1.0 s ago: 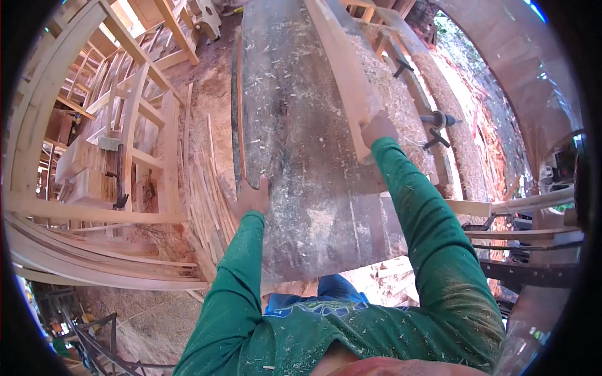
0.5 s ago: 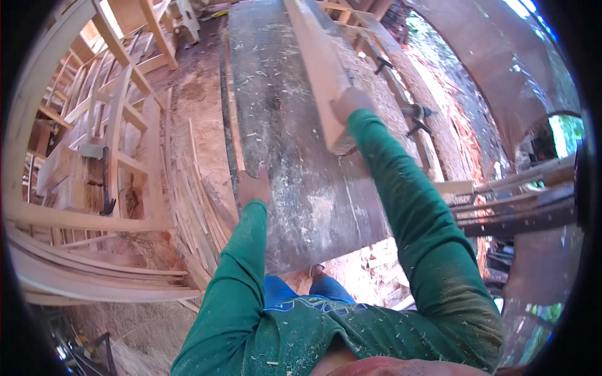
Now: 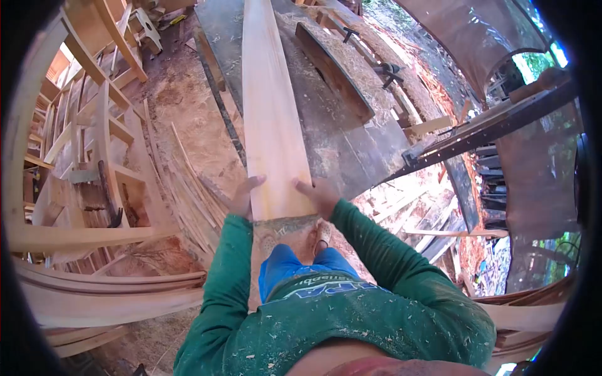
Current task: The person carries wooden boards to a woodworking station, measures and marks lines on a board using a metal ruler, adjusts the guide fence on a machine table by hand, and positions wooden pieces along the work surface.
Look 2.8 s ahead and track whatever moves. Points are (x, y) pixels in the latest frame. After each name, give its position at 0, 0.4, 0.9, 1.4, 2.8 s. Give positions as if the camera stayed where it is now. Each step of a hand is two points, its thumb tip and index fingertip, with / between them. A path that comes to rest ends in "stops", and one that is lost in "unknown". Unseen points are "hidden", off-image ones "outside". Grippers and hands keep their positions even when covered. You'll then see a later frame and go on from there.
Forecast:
long pale wooden board: (269, 103) (287, 161) (335, 193) (345, 205) (363, 148)
left hand: (260, 177)/(272, 173) (295, 239)/(293, 228) (368, 269)/(344, 249) (356, 265)/(338, 243) (374, 214)/(373, 200)
right hand: (294, 179)/(294, 184) (313, 227)/(303, 231) (341, 246)/(324, 255) (350, 221)/(349, 206) (352, 259)/(364, 233)

